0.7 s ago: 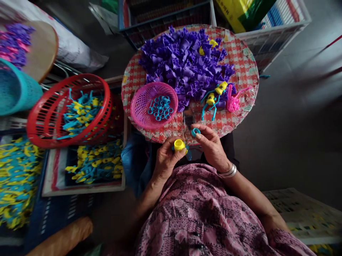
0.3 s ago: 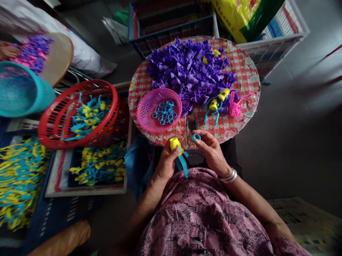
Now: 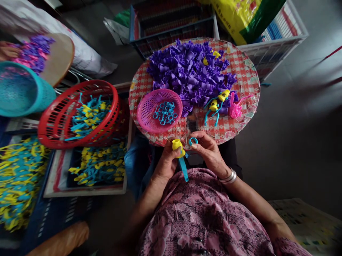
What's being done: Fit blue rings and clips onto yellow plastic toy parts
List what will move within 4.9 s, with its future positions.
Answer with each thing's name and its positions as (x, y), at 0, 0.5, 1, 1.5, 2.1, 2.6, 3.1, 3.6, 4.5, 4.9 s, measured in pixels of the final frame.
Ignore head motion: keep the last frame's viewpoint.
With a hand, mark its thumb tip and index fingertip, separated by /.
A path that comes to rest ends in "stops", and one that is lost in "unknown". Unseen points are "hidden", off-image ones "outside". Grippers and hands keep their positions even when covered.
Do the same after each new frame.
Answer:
yellow toy with blue legs: (178, 147) (180, 145) (183, 149) (186, 148) (185, 150) (189, 154) (194, 161) (191, 158) stops
small blue ring: (193, 142) (193, 142) (195, 141) (188, 145) (186, 146) (192, 151) (192, 152) stops
left hand: (182, 149)/(177, 141) (180, 145)/(184, 138) (187, 148)/(187, 144) (193, 152)/(190, 143) (193, 154)/(190, 146) (198, 159)/(195, 150) (203, 164)/(200, 157) (198, 165)/(195, 153) (197, 162)/(194, 154) (196, 164)/(193, 157)
right hand: (191, 146)/(191, 138) (192, 144)/(191, 138) (193, 145)/(192, 138) (183, 148)/(185, 144) (181, 150)/(183, 147) (194, 134)/(184, 138) (188, 141)/(186, 149) (197, 135)/(187, 145) (190, 155)/(185, 152) (191, 156)/(182, 156)

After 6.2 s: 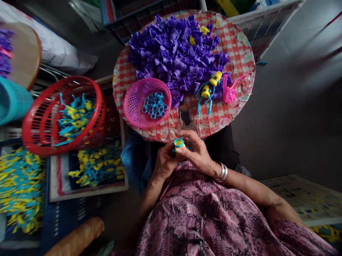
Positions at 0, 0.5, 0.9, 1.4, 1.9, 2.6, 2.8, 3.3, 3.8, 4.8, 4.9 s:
yellow toy with blue legs: (178, 146) (180, 148) (181, 145) (182, 145) (180, 146) (192, 158) (191, 156) (183, 150) (184, 151) (179, 155) (179, 157)
left hand: (188, 152)/(185, 146) (189, 153)/(186, 145) (190, 149)/(186, 144) (190, 148)/(186, 144) (188, 149)/(187, 141) (197, 160)/(194, 153) (197, 158)/(195, 151) (191, 155)/(189, 147) (192, 155)/(189, 149) (191, 158)/(190, 155) (192, 158)/(190, 154)
right hand: (176, 146)/(173, 139) (178, 147)/(173, 145) (178, 144)/(175, 141) (179, 142)/(177, 140) (190, 129)/(179, 140) (179, 139)/(180, 143) (179, 136)/(180, 139) (181, 132)/(177, 138) (184, 127)/(182, 133) (168, 149)/(170, 147) (168, 152)/(170, 148)

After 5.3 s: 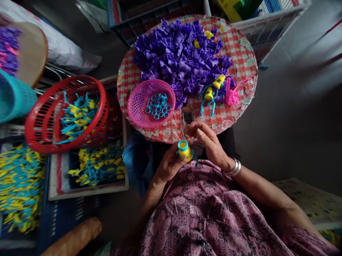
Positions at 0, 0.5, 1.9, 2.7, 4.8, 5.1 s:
yellow toy with blue legs: (184, 150) (185, 149) (188, 150) (187, 142) (190, 125) (186, 119)
small blue ring: (183, 145) (186, 145) (189, 146) (190, 140) hidden hidden
left hand: (186, 157)/(191, 145) (191, 155)/(192, 149) (193, 156)/(194, 146) (192, 144)/(190, 135) (187, 115)/(192, 121) (187, 115)/(190, 120)
right hand: (196, 129)/(188, 129) (186, 150)/(180, 143) (192, 123)/(182, 135) (190, 114)/(186, 122) (183, 112)/(185, 116) (183, 108)/(182, 106)

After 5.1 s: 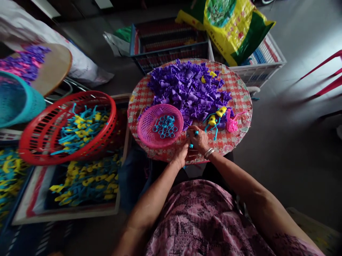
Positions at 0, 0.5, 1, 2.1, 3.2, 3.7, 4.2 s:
yellow toy with blue legs: (191, 141) (191, 141) (191, 143) (186, 155) (193, 157) (190, 151) (189, 144)
small blue ring: hidden hidden hidden (186, 147) (199, 156) (197, 155) hidden
right hand: (189, 131)/(188, 128) (190, 132)/(189, 130) (191, 133)/(189, 132) (193, 157)/(188, 161) (201, 136)/(193, 142) (196, 137)/(191, 140) (194, 132)/(192, 138)

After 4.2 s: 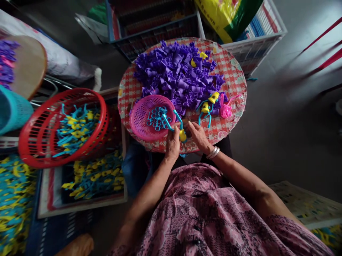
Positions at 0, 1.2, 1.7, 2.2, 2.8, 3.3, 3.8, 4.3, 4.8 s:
yellow toy with blue legs: (182, 134) (185, 133) (188, 137) (186, 134) (173, 148) (175, 145) (175, 146) (175, 145) (176, 148)
small blue ring: hidden hidden hidden hidden (172, 144) (174, 141) (175, 142) (174, 141) (179, 145)
right hand: (186, 122)/(185, 128) (180, 124)/(180, 122) (183, 126)/(182, 123) (182, 126)/(183, 122) (188, 143)/(186, 134) (187, 146)/(185, 141) stops

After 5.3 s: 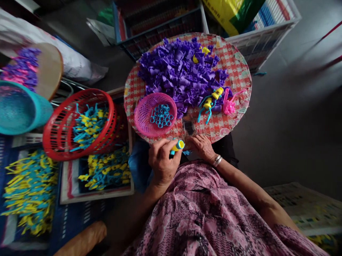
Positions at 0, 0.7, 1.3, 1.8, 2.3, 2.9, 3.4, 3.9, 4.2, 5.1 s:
yellow toy with blue legs: (178, 146) (34, 111) (72, 106) stops
small blue ring: (181, 144) (22, 110) (67, 104) stops
yellow toy with blue legs: (208, 103) (208, 103) (208, 103) (206, 103) (194, 122) (178, 139) (185, 139) (182, 141) (183, 141) (175, 139)
small blue ring: hidden hidden hidden (162, 114) (171, 122) (187, 136) (198, 135) hidden hidden (207, 126)
left hand: (179, 144)/(174, 140) (79, 116)/(65, 114) (171, 114)/(173, 113) (162, 112)/(161, 111) (194, 123)/(192, 121) (172, 133)/(182, 134) (181, 134)/(189, 134) (185, 141)/(183, 135) (187, 140)/(185, 135) (169, 135)/(175, 132)
right hand: (190, 143)/(188, 139) (191, 144)/(188, 140) (190, 145)/(187, 141) (207, 112)/(209, 108) (193, 137)/(192, 133) (189, 133)/(187, 133) (199, 130)/(197, 130) (207, 128)/(206, 125) (207, 130)/(205, 126) (206, 127)/(205, 124)

